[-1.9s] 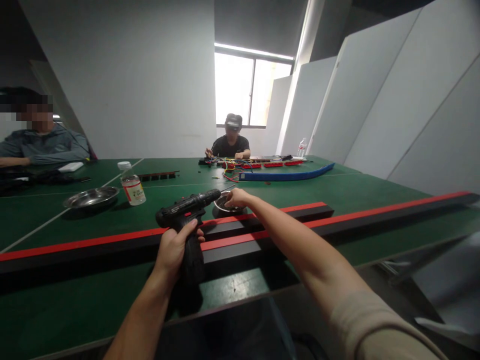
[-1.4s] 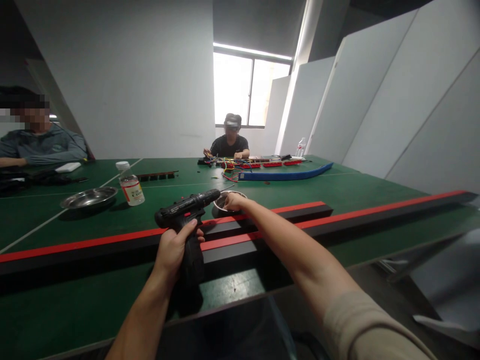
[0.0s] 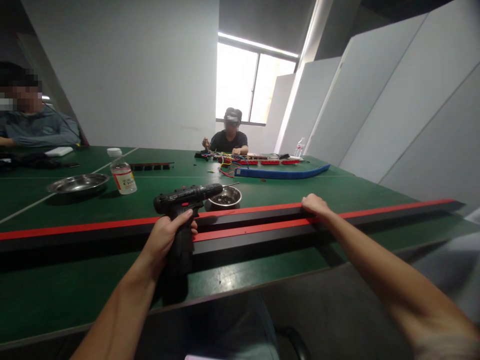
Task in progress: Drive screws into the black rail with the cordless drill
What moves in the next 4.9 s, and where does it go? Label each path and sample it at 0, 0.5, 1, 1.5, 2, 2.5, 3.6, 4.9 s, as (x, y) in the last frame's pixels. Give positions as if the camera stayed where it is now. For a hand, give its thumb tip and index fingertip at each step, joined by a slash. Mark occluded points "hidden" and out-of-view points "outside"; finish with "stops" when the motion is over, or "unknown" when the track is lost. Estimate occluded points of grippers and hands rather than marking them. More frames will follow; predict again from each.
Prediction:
long black rail with red top: (125, 230) (115, 233) stops
left hand: (194, 213)/(195, 221) (196, 213)/(196, 222) (196, 215)/(195, 226) (196, 219)/(196, 231) (197, 218)/(197, 233) (197, 218)/(197, 233) (197, 219)/(197, 233) (196, 207)/(189, 221)
right hand: (300, 201)/(303, 204) (269, 206)/(273, 213) (248, 196)/(249, 200) (248, 192)/(248, 202) (248, 194)/(247, 202) (247, 194)/(247, 202) stops

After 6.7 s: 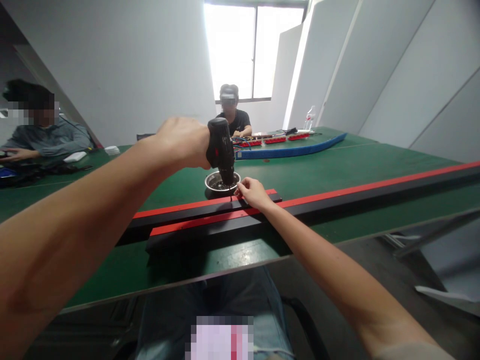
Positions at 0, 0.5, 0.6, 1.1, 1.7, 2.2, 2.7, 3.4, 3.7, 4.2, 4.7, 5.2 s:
black cordless drill: (213, 146) (164, 181) (162, 183) (171, 198) (172, 199) (172, 200) (186, 204) (186, 205) (187, 206) (186, 206) (194, 195) (233, 168)
small dark screw: hidden hidden hidden hidden hidden (235, 182) (255, 181) (254, 184) (254, 185) (254, 185) (260, 184) (277, 190)
left hand: (220, 164)/(202, 149) (181, 191)/(172, 196) (180, 186)/(176, 194) (183, 199)/(185, 206) (185, 199)/(187, 206) (186, 201)/(188, 209) (194, 212)/(196, 219) (197, 213)/(196, 220) (197, 213)/(195, 221) (198, 214)/(196, 219) (206, 204)/(202, 208) (245, 181)/(239, 182)
right hand: (237, 184)/(238, 190) (237, 176)/(239, 181) (236, 174)/(238, 178) (219, 187)/(221, 184) (214, 184)/(216, 184) (233, 182)/(236, 185) (255, 179)/(257, 190) (254, 181)/(258, 191) (254, 181)/(258, 192) (254, 182)/(257, 192) (268, 174)/(267, 181) (281, 174)/(279, 178)

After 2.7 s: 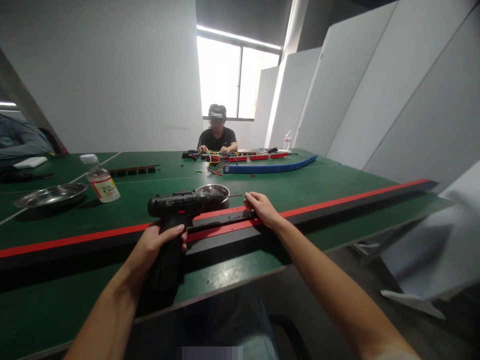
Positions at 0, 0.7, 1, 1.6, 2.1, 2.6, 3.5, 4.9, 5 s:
black cordless drill: (177, 219) (177, 220) (177, 221) (177, 221) (187, 209) (226, 183) (259, 160) (161, 213) (160, 213)
small dark screw: (245, 195) (244, 198) (244, 199) (244, 199) (251, 199) (267, 204) (264, 213) hidden hidden
left hand: (186, 227)/(186, 234) (188, 228)/(186, 236) (188, 228)/(186, 236) (189, 229)/(186, 235) (199, 218)/(194, 223) (238, 195)/(232, 196) (255, 168)/(250, 157) (174, 217)/(174, 224) (175, 218)/(174, 225)
right hand: (245, 194)/(246, 204) (244, 196)/(247, 206) (244, 195)/(247, 206) (244, 197)/(246, 206) (256, 189)/(255, 195) (267, 189)/(266, 193) unknown

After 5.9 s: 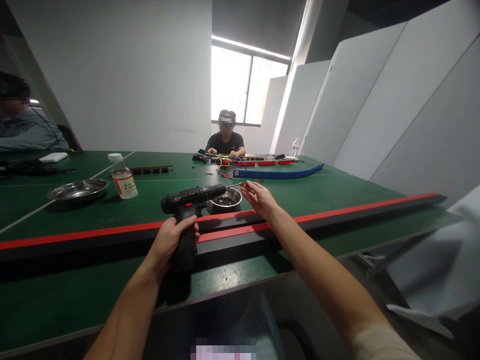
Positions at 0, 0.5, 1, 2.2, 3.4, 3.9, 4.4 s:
black cordless drill: (187, 212) (184, 211) (183, 211) (197, 218) (118, 204) (137, 193) (168, 181)
small dark screw: hidden hidden (227, 190) (258, 204) (194, 242) stops
left hand: (198, 216)/(197, 224) (197, 215)/(195, 223) (195, 213)/(194, 222) (204, 226)/(201, 232) (103, 220)/(99, 188) (134, 200)/(122, 175) (168, 196)/(147, 187)
right hand: (246, 182)/(248, 183) (235, 186)/(240, 185) (224, 191)/(227, 193) (258, 199)/(259, 210) (252, 205)/(254, 210) stops

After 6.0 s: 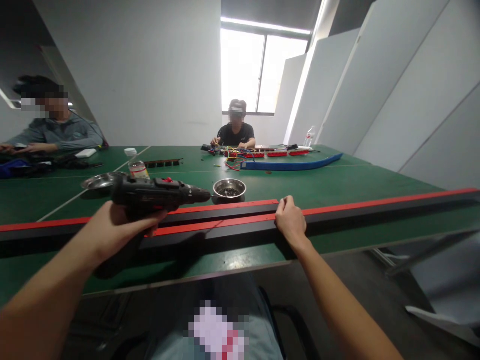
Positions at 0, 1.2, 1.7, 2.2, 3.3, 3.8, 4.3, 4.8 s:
black cordless drill: (146, 205) (175, 205) (176, 205) (176, 205) (184, 213) stops
long black rail with red top: (319, 218) (303, 217) stops
left hand: (168, 218)/(160, 208) (186, 204)/(188, 213) (186, 205)/(189, 215) (187, 205)/(188, 213) (195, 215)/(194, 226) (196, 218)/(195, 222) (196, 218)/(195, 223) (195, 219)/(193, 227)

